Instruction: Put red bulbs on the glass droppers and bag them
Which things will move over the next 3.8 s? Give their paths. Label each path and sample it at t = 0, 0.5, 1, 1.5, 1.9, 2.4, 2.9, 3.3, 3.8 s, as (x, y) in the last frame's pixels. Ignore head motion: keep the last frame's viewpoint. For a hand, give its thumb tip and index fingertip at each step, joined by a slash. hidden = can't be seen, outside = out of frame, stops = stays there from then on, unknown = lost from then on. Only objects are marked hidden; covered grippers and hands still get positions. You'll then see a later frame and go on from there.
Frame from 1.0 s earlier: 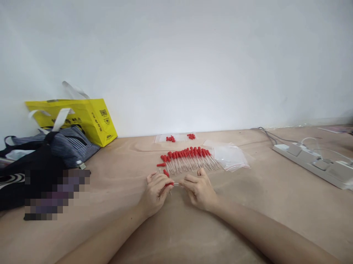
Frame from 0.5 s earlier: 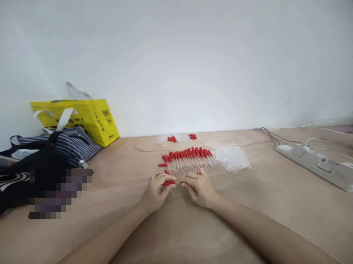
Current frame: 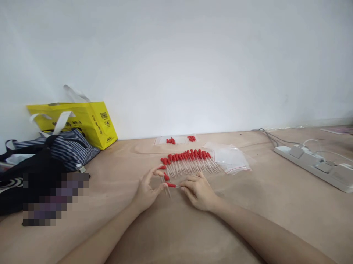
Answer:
red rubber bulb: (172, 186) (167, 161) stops
glass dropper tube: (181, 187) hidden hidden hidden (172, 170) stops
red rubber bulb: (167, 177) (167, 177) (165, 173) (183, 174) (197, 175) (189, 180) (185, 182) (185, 184) (186, 187)
glass dropper tube: (165, 189) (165, 189) (165, 189) (165, 189) (169, 186) (173, 181) (174, 183) (174, 184) (176, 188)
left hand: (165, 181)/(163, 167) (158, 177)/(161, 173) (160, 176)/(161, 173) (155, 182)/(158, 175) (153, 177)/(157, 174) (168, 183)/(171, 184) (171, 183)/(174, 186) (171, 183)/(175, 186) (173, 187)/(178, 190)
right hand: (183, 187)/(179, 189) (173, 167)/(170, 166) (165, 174)/(167, 175) (170, 172)/(171, 172) (198, 177)/(196, 174) (188, 182)/(185, 183) (183, 184)/(178, 183) (183, 185)/(178, 185) (181, 189)/(180, 190)

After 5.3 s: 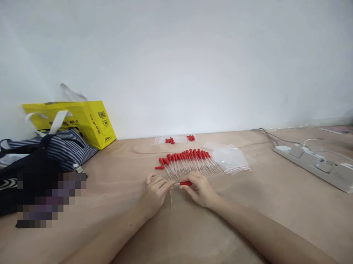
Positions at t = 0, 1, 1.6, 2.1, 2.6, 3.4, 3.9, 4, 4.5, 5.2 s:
red rubber bulb: (186, 183) (156, 161) stops
glass dropper tube: (175, 185) hidden (165, 171) stops
red rubber bulb: (159, 168) (159, 168) (160, 166) (156, 171) (166, 181) (171, 188) (169, 190) (169, 192) (168, 188) (165, 180)
glass dropper tube: (171, 199) hidden (190, 177) (190, 174) (183, 185) (181, 188) (181, 190) (182, 191) (183, 186) (178, 186)
left hand: (171, 186)/(176, 186) (158, 167)/(155, 164) (159, 167)/(159, 167) (158, 172)/(156, 172) (170, 180)/(166, 180) (177, 188)/(175, 185) (178, 191)/(176, 188) (178, 194)/(177, 191) (176, 191)/(175, 185) (175, 182)/(170, 174)
right hand: (181, 186)/(181, 186) (171, 189)/(172, 182) (196, 182)/(191, 174) (195, 179)/(189, 178) (187, 187)/(184, 189) (186, 191)/(182, 193) (189, 191)/(183, 193) (188, 191)/(182, 194) (186, 189)/(185, 189) (180, 185)/(182, 199)

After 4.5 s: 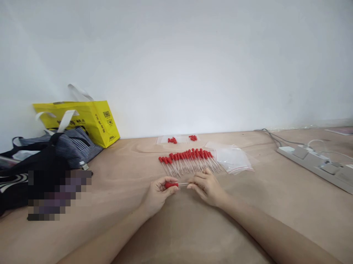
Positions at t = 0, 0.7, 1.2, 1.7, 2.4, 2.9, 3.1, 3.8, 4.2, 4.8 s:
red rubber bulb: (172, 185) (168, 176) (153, 161) (158, 161) stops
glass dropper tube: (185, 184) (181, 184) (160, 173) (164, 171) stops
clear zip bag: (233, 158) (233, 158) (233, 158) (233, 158) (231, 157) (189, 195) stops
left hand: (179, 189)/(178, 183) (178, 180)/(173, 172) (159, 162)/(154, 160) (157, 160)/(155, 160) (153, 164)/(152, 163) (169, 203)/(176, 194) (173, 204)/(178, 210) (169, 203)/(178, 201) (174, 219)/(185, 201) (171, 207)/(177, 204)
right hand: (189, 187)/(187, 187) (183, 183)/(184, 197) (210, 163)/(210, 167) (222, 158)/(222, 157) (227, 148)/(223, 149) (207, 207)/(203, 208) (198, 208)/(196, 200) unknown

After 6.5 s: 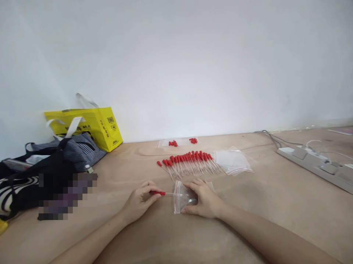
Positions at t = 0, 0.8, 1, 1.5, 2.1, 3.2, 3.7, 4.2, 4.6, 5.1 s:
red rubber bulb: (159, 164) (159, 164) (159, 164) (159, 164) (155, 164) (147, 190) (140, 191) (151, 193) (178, 196) (182, 195)
glass dropper tube: (168, 172) (168, 172) (168, 172) (168, 172) (165, 173) (161, 193) (155, 193) (165, 194) (192, 198) (196, 197)
red rubber bulb: (158, 193) (182, 199) (179, 199) (180, 203) (180, 203) (180, 203) (180, 203) (180, 203) (180, 202) (183, 203)
glass dropper tube: (174, 194) (196, 200) stops
left hand: (159, 194)/(162, 194) (179, 199)/(179, 201) (178, 201)/(179, 195) (164, 184)/(164, 185) (156, 166)/(156, 166) (143, 191)/(149, 191) (135, 192)/(142, 191) (148, 194)/(153, 193) (175, 198)/(171, 192) (174, 197)/(173, 187)
right hand: (183, 216)/(182, 187) (193, 220)/(184, 182) (201, 216)/(191, 182) (195, 217)/(187, 186) stops

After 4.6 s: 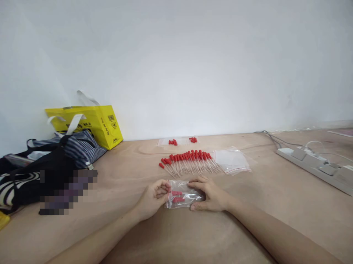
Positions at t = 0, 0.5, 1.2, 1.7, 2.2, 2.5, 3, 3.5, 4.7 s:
glass dropper with red bulb: (167, 170) (167, 170) (156, 172) (151, 192) (172, 195) (188, 195) stops
glass dropper with red bulb: (168, 167) (168, 167) (168, 167) (168, 167) (168, 167) (168, 167) (168, 167) (168, 169) (157, 187)
left hand: (173, 196)/(170, 190) (172, 194)/(172, 185) (150, 171)/(151, 172) (144, 191)/(146, 193) (163, 197)/(165, 195) (178, 196)/(173, 193) (166, 176)/(166, 174) (163, 164)/(163, 164) (146, 186)/(144, 186)

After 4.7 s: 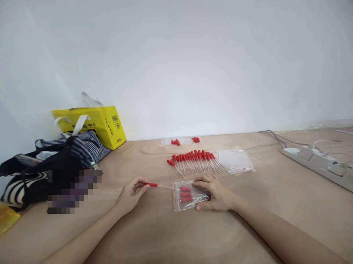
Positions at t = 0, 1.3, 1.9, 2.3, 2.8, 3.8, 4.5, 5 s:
red rubber bulb: (169, 161) (169, 161) (169, 161) (169, 161) (142, 189) (183, 198) (188, 203) (155, 228)
glass dropper tube: (176, 171) (176, 171) (177, 170) (176, 169) (158, 194) (195, 198) (200, 200) (174, 211)
red rubber bulb: (185, 189) (186, 187) (184, 189) (184, 189) (184, 189) (183, 189) (185, 192) (151, 215)
glass dropper tube: (199, 191) (198, 188) (196, 190) (196, 190) (196, 191) (195, 191) (198, 193) (169, 202)
red rubber bulb: (186, 199) (186, 196) (184, 198) (184, 198) (185, 198) (184, 195) (187, 199) (153, 223)
glass dropper tube: (200, 197) (198, 194) (197, 197) (197, 197) (197, 198) (197, 195) (200, 197) (172, 208)
clear zip bag: (192, 195) (193, 188) (190, 194) (190, 194) (190, 193) (190, 193) (191, 197) (161, 213)
glass dropper with red bulb: (192, 194) (192, 190) (190, 193) (190, 193) (191, 193) (190, 192) (193, 195) (161, 212)
glass dropper with red bulb: (161, 186) (191, 184) (190, 187) (190, 187) (190, 187) (189, 187) (191, 190) (159, 206)
left hand: (150, 185)/(148, 186) (177, 192)/(184, 182) (169, 165)/(171, 159) (168, 163)/(168, 161) (142, 192)/(138, 189) (174, 198)/(177, 199) (176, 192)/(180, 184) (138, 213)/(138, 220)
right hand: (199, 213)/(192, 186) (204, 190)/(201, 189) (199, 205)/(196, 190) (199, 206)/(195, 189) (199, 205)/(196, 190) (197, 206)/(193, 187) (197, 212)/(190, 189) (197, 208)/(191, 188)

